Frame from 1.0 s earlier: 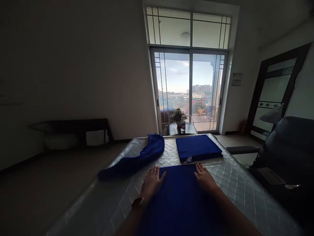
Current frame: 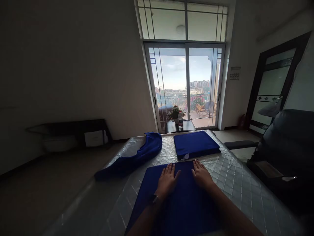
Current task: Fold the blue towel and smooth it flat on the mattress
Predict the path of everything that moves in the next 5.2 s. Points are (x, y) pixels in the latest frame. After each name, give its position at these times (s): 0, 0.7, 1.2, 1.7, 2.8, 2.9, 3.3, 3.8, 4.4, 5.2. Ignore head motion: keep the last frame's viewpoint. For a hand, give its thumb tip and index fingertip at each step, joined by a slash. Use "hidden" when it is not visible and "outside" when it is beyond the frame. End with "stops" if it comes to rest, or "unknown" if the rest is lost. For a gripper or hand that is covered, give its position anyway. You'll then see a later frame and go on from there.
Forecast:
left hand: (179, 173)/(174, 165) (160, 173)/(151, 167) (160, 172)/(153, 167) unknown
right hand: (192, 170)/(194, 162) (191, 170)/(193, 162) (194, 181)/(196, 170) (196, 186)/(193, 172) (196, 185)/(198, 174) (197, 190)/(199, 177) (197, 194)/(199, 180) (199, 194)/(199, 181) (198, 194)/(198, 181) (198, 216)/(196, 195)

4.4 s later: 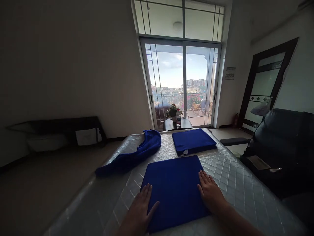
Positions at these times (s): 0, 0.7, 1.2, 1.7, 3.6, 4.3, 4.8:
left hand: (157, 202)/(152, 186) (164, 206)/(162, 186) (201, 204)/(199, 183) (154, 220)/(152, 199) unknown
right hand: (198, 185)/(198, 173) (198, 202)/(196, 186) (200, 203)/(197, 186) (201, 202)/(199, 186) (201, 204)/(200, 189) (197, 196)/(198, 183) (196, 191)/(198, 178)

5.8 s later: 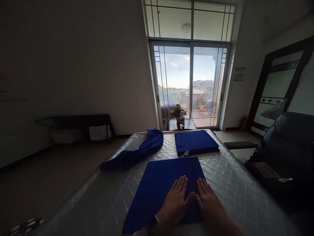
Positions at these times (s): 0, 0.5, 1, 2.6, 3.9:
left hand: (193, 195)/(190, 180) (154, 192)/(147, 180) (153, 191)/(147, 180) (160, 175)/(155, 169) (198, 167)/(194, 161)
right hand: (195, 195)/(196, 182) (196, 195)/(197, 182) (192, 177)/(195, 168) (195, 175)/(195, 166) (192, 169)/(191, 160)

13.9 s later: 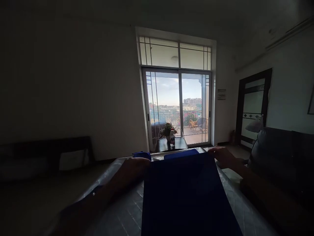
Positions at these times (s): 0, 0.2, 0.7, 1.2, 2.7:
flat blue towel: (184, 193) (180, 140) (186, 161) stops
crumpled blue towel: (141, 156) (141, 156) (141, 156) (141, 156) (125, 174)
left hand: (149, 163)/(149, 167) (154, 131)/(156, 132) (169, 178)/(171, 179) (172, 178)/(172, 176) (125, 183)/(127, 183)
right hand: (209, 151)/(206, 154) (206, 128)/(203, 128) (208, 167)/(205, 166) (208, 171)/(203, 165) (197, 175)/(196, 179)

